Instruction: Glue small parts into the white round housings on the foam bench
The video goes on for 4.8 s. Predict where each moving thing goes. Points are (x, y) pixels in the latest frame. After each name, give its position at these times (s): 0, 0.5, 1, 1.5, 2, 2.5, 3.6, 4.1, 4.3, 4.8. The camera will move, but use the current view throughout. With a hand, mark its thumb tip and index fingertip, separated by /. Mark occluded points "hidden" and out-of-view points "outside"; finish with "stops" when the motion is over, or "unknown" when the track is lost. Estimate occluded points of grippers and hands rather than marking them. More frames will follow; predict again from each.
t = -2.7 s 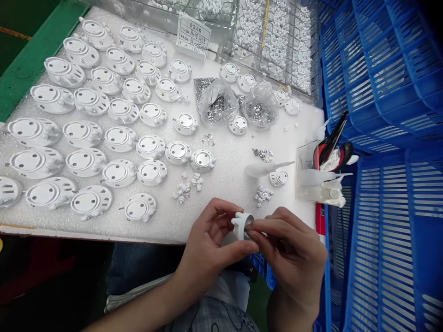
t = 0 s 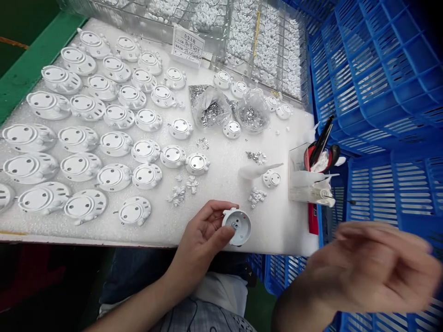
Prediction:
white round housing: (237, 227) (237, 226) (241, 230) (239, 239) (230, 261) (182, 239) (154, 213) stops
white round housing: (271, 179) (271, 179) (271, 179) (271, 179) (271, 179) (271, 179) (271, 179) (268, 179) (267, 180) (231, 223)
left hand: (238, 222)/(237, 211) (246, 230)/(239, 213) (247, 231)/(245, 215) (240, 251)/(243, 221) (235, 292)/(220, 254) (168, 242)/(190, 229) (147, 227)/(166, 217) (233, 231)/(247, 233) (228, 230)/(243, 231) (224, 222)/(250, 207)

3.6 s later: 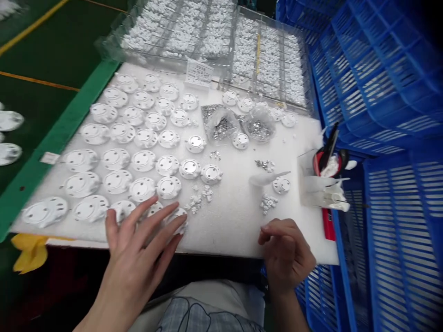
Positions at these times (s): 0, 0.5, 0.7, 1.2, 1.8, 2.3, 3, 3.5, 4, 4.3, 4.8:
white round housing: (281, 185) (280, 186) (279, 186) (248, 227) (245, 231) (247, 232) (241, 234) (238, 231) stops
translucent glue bottle: (264, 179) (264, 179) (264, 179) (264, 179) (264, 179) (264, 179) (264, 179) (264, 179) (245, 166) stops
left hand: (172, 232)/(189, 223) (250, 235)/(264, 237) (245, 234)/(259, 235) (241, 227)/(265, 212) (247, 226)/(246, 226) (246, 229)/(247, 227) (242, 234)/(243, 231) (243, 231)/(243, 229) (235, 230)/(243, 231) stops
right hand: (287, 237)/(264, 235) (287, 196)/(271, 181) (285, 196)/(272, 182) (251, 241)/(257, 215) (249, 235)/(255, 227) (255, 233)/(262, 232) (251, 229)/(254, 228) (272, 188)/(283, 177) (243, 172)/(244, 163) (274, 163)/(274, 165) (258, 161)/(255, 163)

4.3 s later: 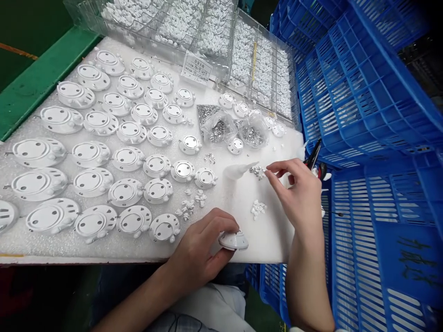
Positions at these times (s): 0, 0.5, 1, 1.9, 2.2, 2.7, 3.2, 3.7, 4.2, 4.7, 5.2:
white round housing: (233, 241) (234, 240) (234, 236) (235, 234) (236, 235) (238, 236) (237, 237) (239, 243) (237, 238) (243, 235) (245, 241)
left hand: (228, 237)/(240, 238) (229, 237)/(240, 238) (229, 232)/(239, 235) (229, 230)/(239, 233) (230, 231)/(242, 236) (236, 231)/(247, 237) (234, 230)/(247, 236) (241, 240)/(249, 246) (236, 235)/(246, 232) (245, 241)/(252, 231) (248, 247)/(260, 242)
right hand: (266, 171)/(266, 173) (250, 167)/(247, 169) (270, 218)/(269, 226) (263, 229)/(259, 232) (265, 230)/(265, 238) (247, 238)/(248, 242) (244, 238)/(244, 243) (242, 245)/(250, 246) (242, 237)/(246, 232) (246, 235)/(252, 231) (248, 236)/(253, 234)

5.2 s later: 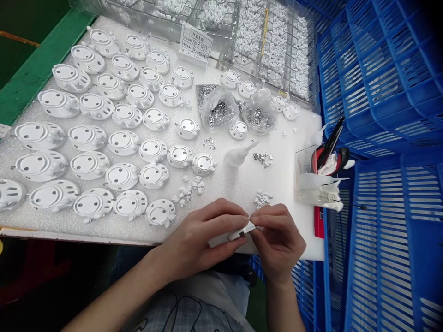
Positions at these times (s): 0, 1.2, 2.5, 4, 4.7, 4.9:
white round housing: (242, 231) (252, 232) (243, 210) (246, 215) stops
translucent glue bottle: (237, 157) (237, 157) (326, 192) (302, 210) (302, 209) (306, 210)
left hand: (244, 237)/(256, 232) (247, 245)/(265, 225) (251, 215)/(245, 208) (259, 219)/(245, 212) stops
right hand: (246, 226)/(251, 223) (251, 215)/(253, 218) (361, 183)/(317, 194) (300, 197)/(293, 225) (302, 197)/(296, 226) (307, 196)/(295, 223)

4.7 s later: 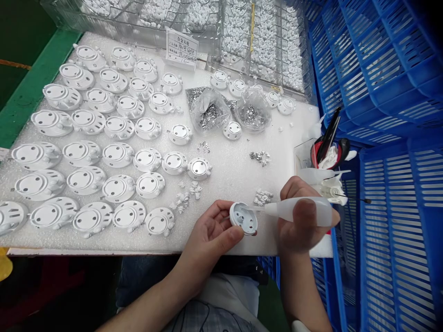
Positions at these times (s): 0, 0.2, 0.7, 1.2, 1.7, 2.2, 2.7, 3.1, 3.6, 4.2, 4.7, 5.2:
translucent glue bottle: (299, 210) (303, 211) (319, 200) (310, 170) (299, 168) (275, 173) (271, 174) stops
thin metal rod tool: (350, 198) (350, 198) (350, 198) (350, 198) (350, 198) (350, 198) (356, 198) (360, 197) (331, 199) (289, 202) (297, 204) (297, 205)
left hand: (255, 224)/(243, 215) (255, 223)/(242, 215) (257, 224)/(244, 216) (257, 224)/(244, 216) (253, 224)/(243, 216) (256, 225)/(244, 217) (245, 221)/(242, 215) (245, 220)/(241, 213) (248, 219)/(242, 214) (244, 220)/(242, 214) (249, 218)/(244, 216) (249, 220)/(244, 217)
right hand: (299, 197)/(297, 226) (303, 197)/(295, 223) (351, 194)/(306, 213) (306, 179)/(293, 167) (278, 173)/(289, 165) (263, 175)/(269, 172) (324, 190)/(334, 183) (361, 188)/(355, 199) unknown

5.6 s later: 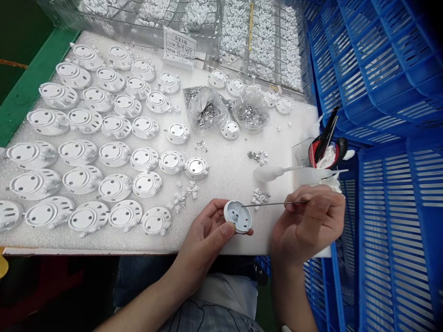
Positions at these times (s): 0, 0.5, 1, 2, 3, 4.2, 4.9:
thin metal rod tool: (285, 203) (289, 202) (293, 202) (321, 231) (317, 261) (408, 225) hidden
left hand: (245, 219)/(241, 215) (245, 218)/(242, 215) (243, 219)/(241, 217) (228, 225)/(244, 210) (254, 265)/(264, 281) (231, 274)/(236, 273) (239, 228)/(234, 210)
right hand: (322, 191)/(304, 205) (327, 189)/(308, 204) (331, 189)/(312, 205) (366, 218)/(337, 233) (366, 230)/(335, 245) outside (343, 234)/(326, 240)

